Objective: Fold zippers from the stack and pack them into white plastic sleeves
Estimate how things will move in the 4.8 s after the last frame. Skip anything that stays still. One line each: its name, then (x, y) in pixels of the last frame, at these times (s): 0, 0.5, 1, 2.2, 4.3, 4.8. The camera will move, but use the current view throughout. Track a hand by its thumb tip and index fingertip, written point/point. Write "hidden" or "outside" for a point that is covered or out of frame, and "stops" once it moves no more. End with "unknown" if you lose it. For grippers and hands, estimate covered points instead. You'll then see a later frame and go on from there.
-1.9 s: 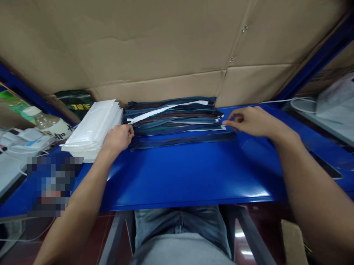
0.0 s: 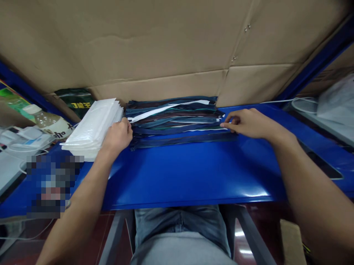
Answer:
dark blue zipper: (178, 130) (180, 131) (185, 137) (182, 113) (183, 140) (183, 140)
left hand: (128, 128)/(129, 127) (176, 125)/(174, 126) (188, 134)/(186, 135) (133, 112)/(133, 113) (132, 135)/(129, 138) (134, 138)/(135, 137)
right hand: (222, 125)/(226, 126) (189, 137)/(187, 135) (185, 142)/(186, 142) unknown

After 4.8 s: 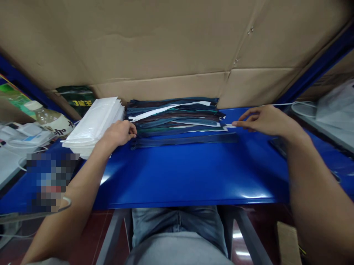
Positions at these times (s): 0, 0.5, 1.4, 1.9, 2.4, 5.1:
navy zipper: (180, 129) (181, 123) (186, 132) (185, 127) (183, 120) (184, 140)
left hand: (134, 137)/(136, 136) (141, 123)/(140, 122) (187, 133)/(185, 138) (174, 124)/(173, 127) unknown

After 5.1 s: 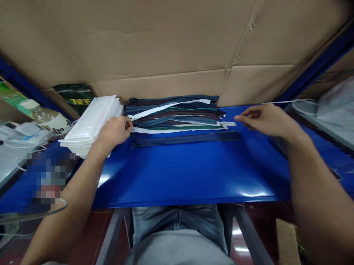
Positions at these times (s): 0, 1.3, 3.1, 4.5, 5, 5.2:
white zipper: (180, 130) (186, 129) (185, 110) (191, 130) (187, 139) (184, 139)
left hand: (132, 129)/(132, 129) (184, 125)/(182, 128) (137, 112)/(136, 112) (136, 138)/(133, 143) (135, 138)/(128, 145) (130, 130)/(131, 129)

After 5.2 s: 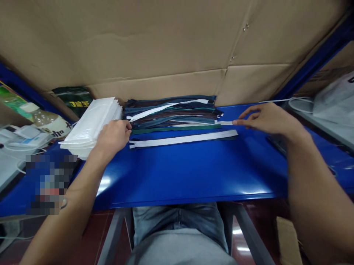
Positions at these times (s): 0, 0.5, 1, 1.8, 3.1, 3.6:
green zipper: (177, 129) (177, 129) (182, 132) (184, 128) (176, 118) (190, 129)
left hand: (129, 131)/(130, 130) (130, 133)/(130, 133) (175, 133)/(174, 135) (175, 131)/(172, 133) (134, 119)/(128, 109) (189, 136)/(187, 139)
right hand: (232, 123)/(240, 122) (228, 122)/(235, 122) (192, 137)/(190, 137) (194, 129)/(196, 135) (224, 116)/(226, 119) (191, 133)/(196, 130)

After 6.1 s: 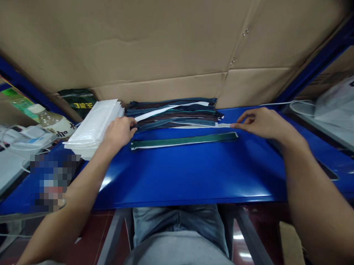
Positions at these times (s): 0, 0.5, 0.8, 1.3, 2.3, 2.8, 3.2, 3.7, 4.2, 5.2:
gray-teal zipper: hidden hidden (179, 121) (179, 121) (176, 129) (177, 122) (181, 110) (189, 123) (190, 126) (183, 132)
left hand: (135, 129)/(136, 126) (140, 126)/(140, 126) (137, 119)/(138, 120) (142, 118)/(145, 119) (174, 135)/(175, 134) (167, 127)/(170, 127) unknown
right hand: (230, 125)/(239, 125) (228, 124)/(236, 125) (228, 122)/(235, 124) (215, 121)/(220, 124) (179, 132)/(176, 134) (187, 121)/(187, 125) (233, 109)/(232, 111) (199, 127)/(200, 123) (192, 130)/(194, 125) (240, 128)/(244, 121)

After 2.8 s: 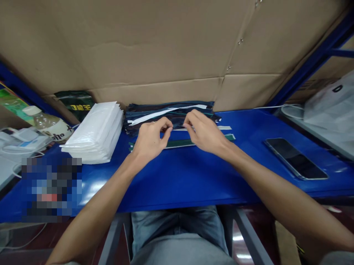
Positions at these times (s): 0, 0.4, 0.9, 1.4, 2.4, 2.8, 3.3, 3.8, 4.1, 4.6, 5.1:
gray-teal zipper: (178, 124) (181, 113) (190, 126) (190, 128) (184, 135) (184, 141) (184, 142) hidden hidden hidden hidden
bundle of zippers: hidden hidden hidden hidden hidden hidden hidden (182, 142) (178, 143) (174, 145) (180, 145)
right hand: (188, 124)/(188, 128) (231, 112)/(231, 114) (200, 130)/(201, 126) (193, 132)/(194, 128) (239, 131)/(241, 124) (234, 136)/(237, 129) (221, 137)/(219, 131) (186, 142)/(182, 141) (185, 144)/(181, 140) (186, 146)/(182, 141) (188, 148)/(187, 147)

